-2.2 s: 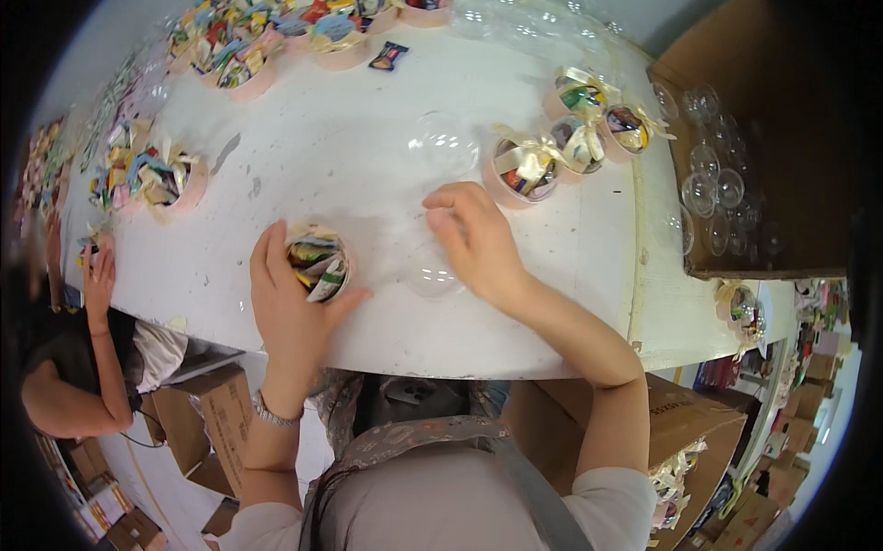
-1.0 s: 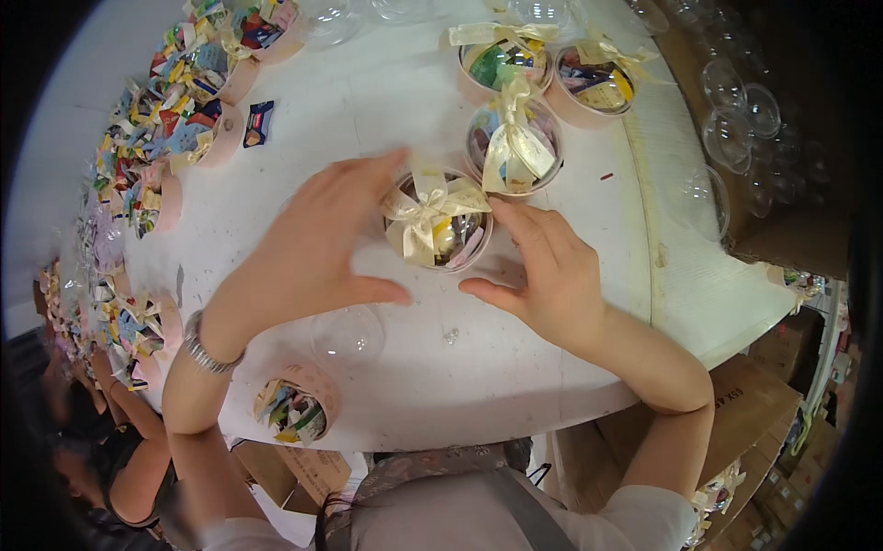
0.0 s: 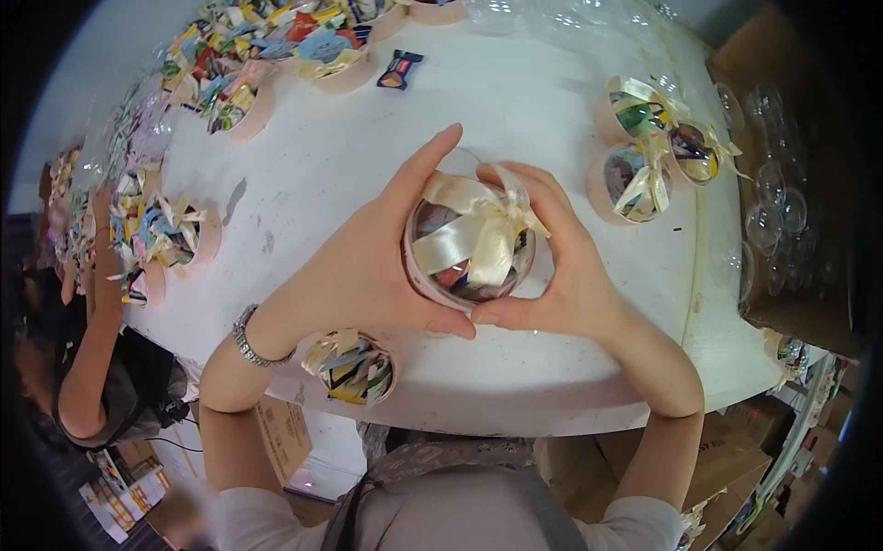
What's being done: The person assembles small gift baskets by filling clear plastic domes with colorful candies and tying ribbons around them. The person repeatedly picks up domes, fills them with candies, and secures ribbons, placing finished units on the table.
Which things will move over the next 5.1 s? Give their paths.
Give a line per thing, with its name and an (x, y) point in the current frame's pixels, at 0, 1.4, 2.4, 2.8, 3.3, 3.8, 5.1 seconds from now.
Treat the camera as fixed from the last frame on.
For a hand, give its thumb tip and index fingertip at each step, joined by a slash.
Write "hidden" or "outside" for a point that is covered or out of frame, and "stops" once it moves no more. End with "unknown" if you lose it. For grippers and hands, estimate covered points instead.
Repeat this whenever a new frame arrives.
pink candy basket with cream bow: (470, 241) (294, 237) (296, 250) (322, 241) (355, 233) (355, 233) (373, 238)
clear plastic dome lid: (466, 165) (466, 165) (466, 165) (467, 185) (478, 149) (522, 202) (432, 216)
left hand: (469, 336)/(458, 138) (336, 278)/(227, 167) (322, 273)/(327, 194) (360, 282)/(319, 186) (377, 276)/(346, 184) (378, 281)/(363, 172) (372, 259)/(369, 196)
right hand: (474, 319)/(488, 180) (447, 72)/(444, 28) (358, 264)/(336, 250) (400, 233)/(372, 191) (451, 175)/(454, 144) (502, 216)/(496, 164) (394, 274)/(377, 223)

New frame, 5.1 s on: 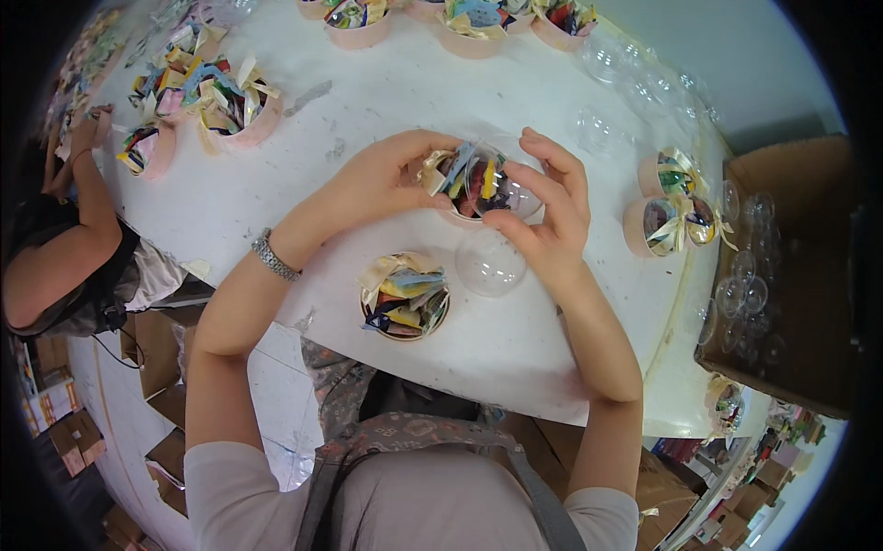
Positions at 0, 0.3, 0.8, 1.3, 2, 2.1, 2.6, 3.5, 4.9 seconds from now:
pink candy basket with cream bow: (466, 183) (474, 184) (481, 175) (500, 205) (525, 217) (530, 220) (525, 225) (526, 220) (633, 180)
clear plastic dome lid: (508, 189) (514, 179) (491, 172) (505, 202) (521, 209) (524, 213) (519, 220) (524, 217) (640, 175)
left hand: (445, 204)/(460, 149) (445, 206)/(461, 149) (448, 187)/(452, 149) (463, 190)/(462, 185) (534, 232)/(543, 164) (534, 246)/(558, 177) (505, 259)/(554, 209) (498, 264)/(526, 181) (381, 315)/(387, 188)
right hand: (474, 221)/(497, 170) (499, 220)/(528, 163) (462, 209)/(481, 160) (483, 228)/(508, 169) (518, 266)/(537, 180) (516, 267)/(539, 188) (512, 265)/(564, 224) (520, 261)/(549, 191) (517, 298)/(553, 246)

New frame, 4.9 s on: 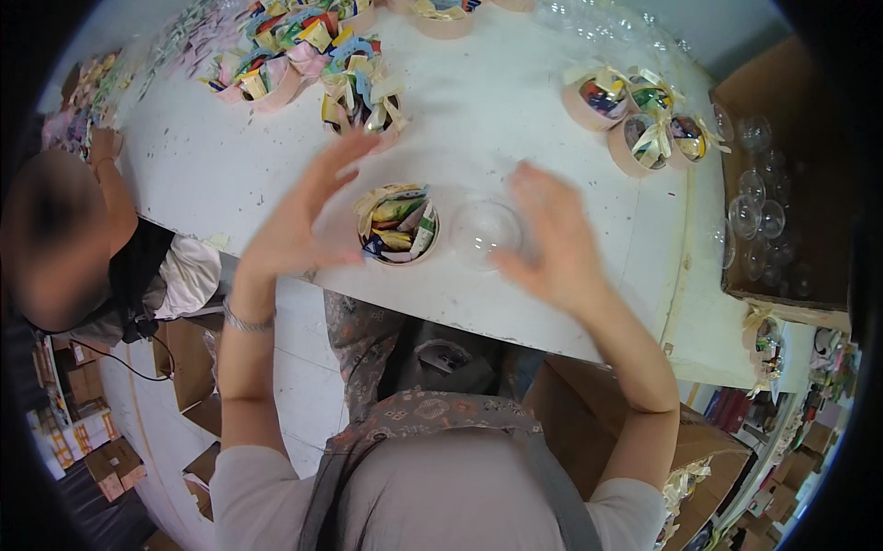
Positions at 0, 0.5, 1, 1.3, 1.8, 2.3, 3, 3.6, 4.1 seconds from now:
pink candy basket with cream bow: (397, 225) (474, 244) (480, 233) (482, 235) (486, 236) (478, 240) (462, 237) (446, 241) (446, 242)
clear plastic dome lid: (487, 234) (482, 240) (488, 231) (488, 234) (491, 236) (483, 238) (468, 236) (454, 241) (452, 245)
left hand: (378, 238)/(374, 130) (473, 284)/(459, 222) (438, 256)/(435, 227) (444, 248)/(445, 217) (446, 254)/(451, 225) (417, 224)/(419, 219) (424, 251)/(424, 232) (424, 246)/(429, 221) (424, 232)/(427, 202)
right hand: (517, 228)/(535, 162) (471, 273)/(492, 188) (479, 276)/(490, 201) (478, 290)/(497, 203) (476, 289)/(496, 208) (471, 285)/(486, 212) (464, 278)/(472, 210) (446, 282)/(458, 209) (432, 295)/(452, 211)

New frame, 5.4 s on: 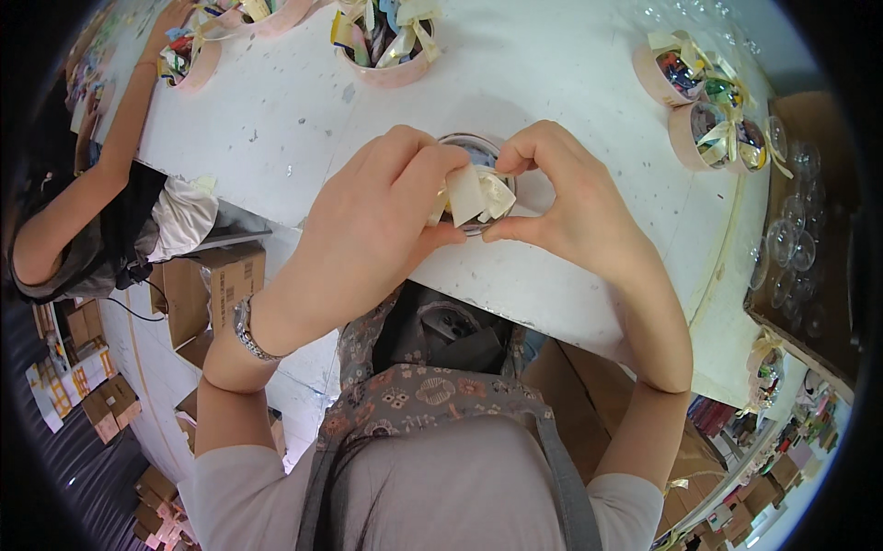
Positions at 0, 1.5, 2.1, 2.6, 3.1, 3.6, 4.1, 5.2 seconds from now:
pink candy basket with cream bow: (469, 186) (517, 172) (655, 115) stops
pink candy basket with cream bow: (385, 41) (385, 41) (385, 41) (488, 63) (516, 207) (524, 224) (539, 218) (525, 220)
clear plastic dome lid: (470, 185) (519, 168) (661, 110) stops
clear plastic dome lid: hidden hidden (642, 24) (547, 136) (559, 173) (534, 224) (546, 217) (529, 219)
left hand: (449, 234)/(463, 158) (498, 232)/(526, 114) (508, 133)/(500, 33) (458, 102)/outside (489, 289)/(495, 166) (496, 258)/(515, 161) (493, 216)/(488, 190) (494, 209)/(493, 146)
right hand: (498, 233)/(508, 173) (532, 177)/(529, 123) (637, 17)/outside (544, 171)/(567, 105) (557, 220)/(587, 136) (502, 277)/(557, 196) (514, 253)/(558, 187) (515, 261)/(520, 197)

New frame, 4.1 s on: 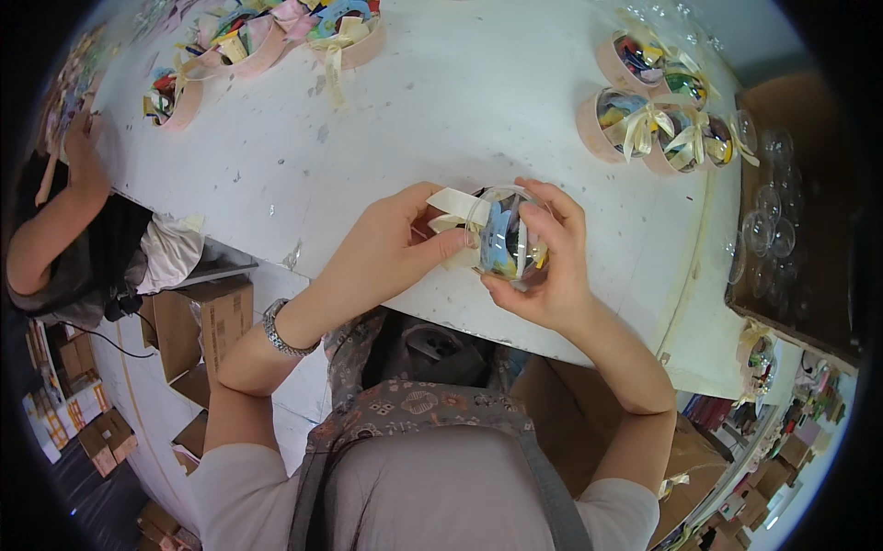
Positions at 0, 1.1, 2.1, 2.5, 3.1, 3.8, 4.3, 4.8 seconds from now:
pink candy basket with cream bow: (506, 237) (496, 238) (467, 202) (472, 209) (485, 207) (514, 166) (626, 100) (653, 114)
clear plastic dome lid: (512, 236) (498, 238) (466, 201) (472, 209) (484, 204) (506, 163) (624, 98) (641, 104)
left hand: (461, 239)/(455, 215) (457, 234)/(454, 174) (453, 252)/(476, 153) (454, 264)/(461, 161) (468, 248)/(477, 163) (467, 204)/(488, 125) (602, 147)/(603, 65) (355, 74)/(305, 13)
right hand: (485, 273)/(518, 207) (486, 280)/(484, 219) (478, 241)/(475, 159) (498, 254)/(479, 175) (500, 246)/(508, 173) (501, 216)/(513, 164) (699, 48)/(688, 43) outside

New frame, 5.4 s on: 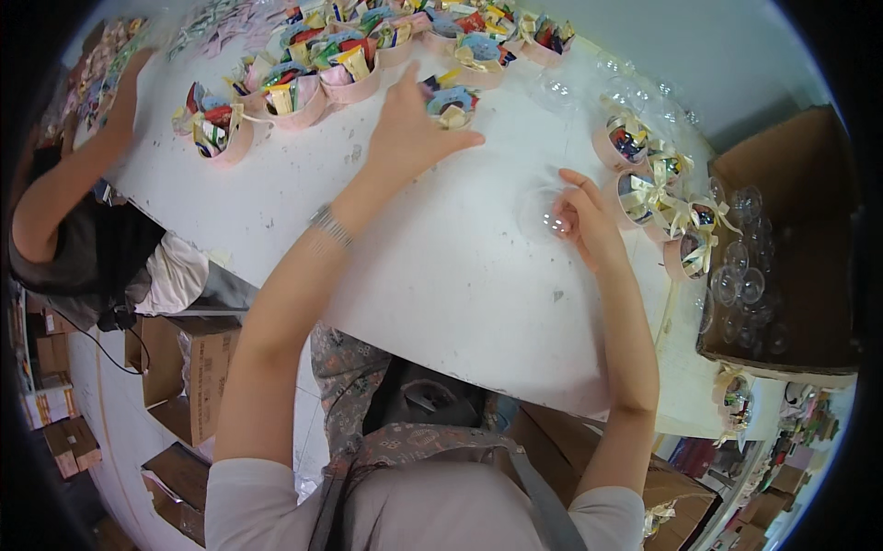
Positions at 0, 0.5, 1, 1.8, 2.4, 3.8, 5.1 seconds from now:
pink candy basket with cream bow: (447, 107) (423, 218) (461, 241) (461, 245) (454, 255) (462, 254) (436, 240)
clear plastic dome lid: (550, 214) (528, 265) (466, 235) (533, 243) (513, 317) (467, 253) (437, 239)
left hand: (467, 135)/(418, 65) (424, 274)/(389, 156) (455, 286)/(456, 205) (461, 292)/(463, 208) (450, 289)/(464, 223) (412, 246)/(412, 242) (428, 270)/(425, 203)
right hand: (565, 190)/(560, 174) (503, 296)/(528, 231) (435, 277)/(464, 208) (570, 235)/(507, 186) (513, 321)/(480, 253) (443, 276)/(456, 230) (441, 288)/(442, 197)

